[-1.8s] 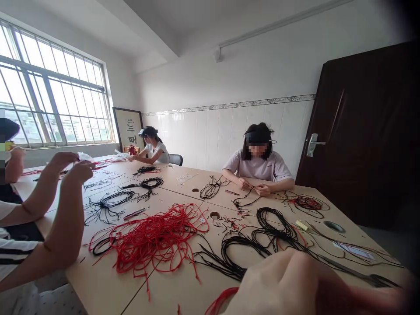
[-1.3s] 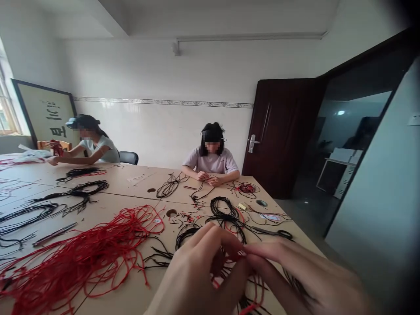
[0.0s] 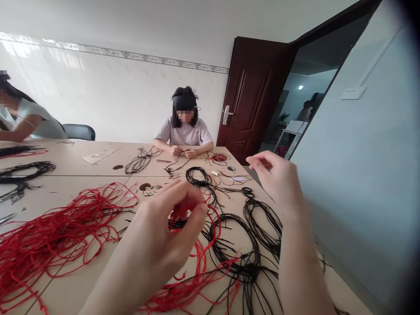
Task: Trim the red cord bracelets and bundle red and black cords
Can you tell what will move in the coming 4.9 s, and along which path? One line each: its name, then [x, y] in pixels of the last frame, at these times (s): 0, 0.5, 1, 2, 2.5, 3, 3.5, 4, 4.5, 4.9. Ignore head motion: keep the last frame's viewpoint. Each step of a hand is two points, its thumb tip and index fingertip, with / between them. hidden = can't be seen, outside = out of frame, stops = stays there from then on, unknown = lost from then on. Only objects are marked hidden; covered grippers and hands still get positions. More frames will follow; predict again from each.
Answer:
red cord bracelet: [205, 226] [209, 216] [208, 223] [224, 265] [227, 262] [243, 283] [248, 277] [243, 276] [249, 288] [258, 296]
left hand: [199, 205]/[201, 217] [200, 195]/[197, 199] [206, 204]/[214, 200] [219, 234]/[226, 233] [224, 236]/[237, 228] [239, 260]/[253, 251] [244, 253]/[240, 215] [235, 243]/[246, 256] [248, 268]/[257, 259] [260, 275]/[258, 257]

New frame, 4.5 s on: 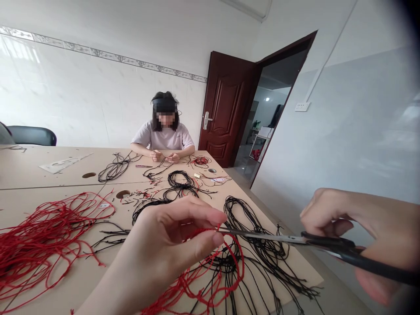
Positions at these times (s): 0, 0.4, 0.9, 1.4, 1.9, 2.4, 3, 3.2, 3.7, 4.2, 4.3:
red cord bracelet: [224, 249] [230, 251] [234, 252] [236, 255] [238, 256] [241, 256] [244, 258] [247, 260] [247, 262] [249, 267] [249, 267]
black-handled scissors: [300, 240] [302, 245] [297, 248] [294, 251] [291, 251] [286, 250] [292, 253] [293, 253] [290, 256] [289, 257] [294, 261]
left hand: [224, 238]/[229, 226] [232, 239]/[229, 224] [233, 238]/[231, 224] [237, 242]/[237, 230] [239, 245]/[237, 234] [241, 242]/[239, 236] [245, 237]/[242, 232] [247, 246]/[245, 239] [246, 253]/[248, 243] [246, 260]/[252, 251] [246, 261]/[252, 252]

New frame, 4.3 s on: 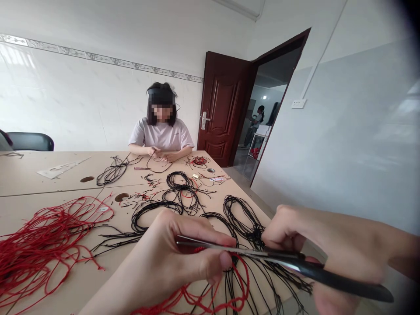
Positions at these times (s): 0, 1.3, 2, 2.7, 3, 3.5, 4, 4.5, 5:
red cord bracelet: [236, 266] [218, 241] [150, 215] [156, 216] [167, 218] [176, 227] [185, 236] [195, 247] [192, 225]
black-handled scissors: [281, 258] [300, 238] [223, 193] hidden hidden hidden hidden hidden hidden
left hand: [234, 260]/[239, 251] [210, 218]/[216, 222] [150, 196]/[152, 202] [150, 201]/[159, 209] [161, 204]/[167, 218] [169, 213]/[174, 225] [179, 224]/[184, 235] [179, 251]/[185, 250] [174, 245]/[183, 246]
right hand: outside/[310, 266] [349, 298]/[316, 243] [216, 205]/[212, 200] unknown

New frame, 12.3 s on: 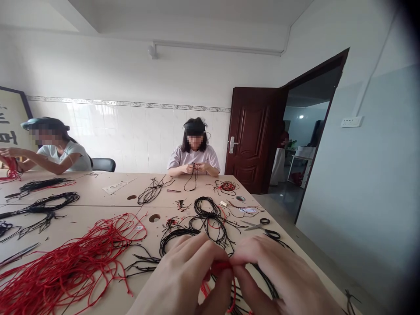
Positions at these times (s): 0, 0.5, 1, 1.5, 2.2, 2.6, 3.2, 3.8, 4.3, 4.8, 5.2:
red cord bracelet: [227, 270] [226, 272] [225, 274] [223, 276] [221, 274] [221, 258] [218, 257] [222, 246] [222, 259] [225, 272] [226, 270]
left hand: [214, 266]/[226, 276] [210, 261]/[220, 283] [206, 264]/[220, 281] [209, 262]/[221, 285] [210, 263]/[216, 290] [214, 255]/[211, 277] [215, 252]/[204, 269] [219, 233]/[217, 251] [218, 256]/[216, 272] [217, 274]/[215, 288] [218, 272]/[216, 287]
right hand: [242, 260]/[234, 271] [244, 255]/[237, 274] [251, 256]/[244, 277] [245, 253]/[236, 270] [236, 256]/[235, 274] [235, 247]/[237, 265] [231, 258]/[231, 257] [235, 239]/[237, 249] [235, 257]/[235, 274] [233, 273]/[233, 291] [236, 274]/[234, 292]

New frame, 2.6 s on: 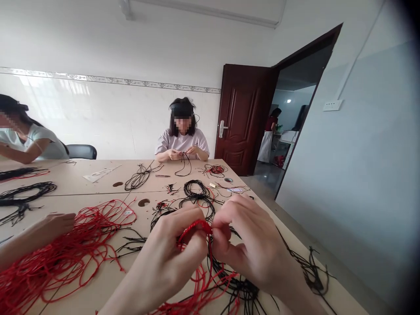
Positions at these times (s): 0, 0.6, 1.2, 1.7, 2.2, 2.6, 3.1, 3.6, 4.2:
red cord bracelet: [203, 233] [200, 233] [205, 222] [205, 234] [209, 244] stops
left hand: [196, 231]/[193, 250] [198, 228]/[186, 245] [201, 210]/[199, 227] [202, 231]/[200, 246] [202, 247]/[199, 258] stops
right hand: [217, 222]/[218, 238] [213, 232]/[213, 231] [217, 215]/[219, 223] [218, 230]/[218, 246] [216, 245]/[216, 259] [219, 245]/[217, 260] [217, 244]/[215, 259] stops

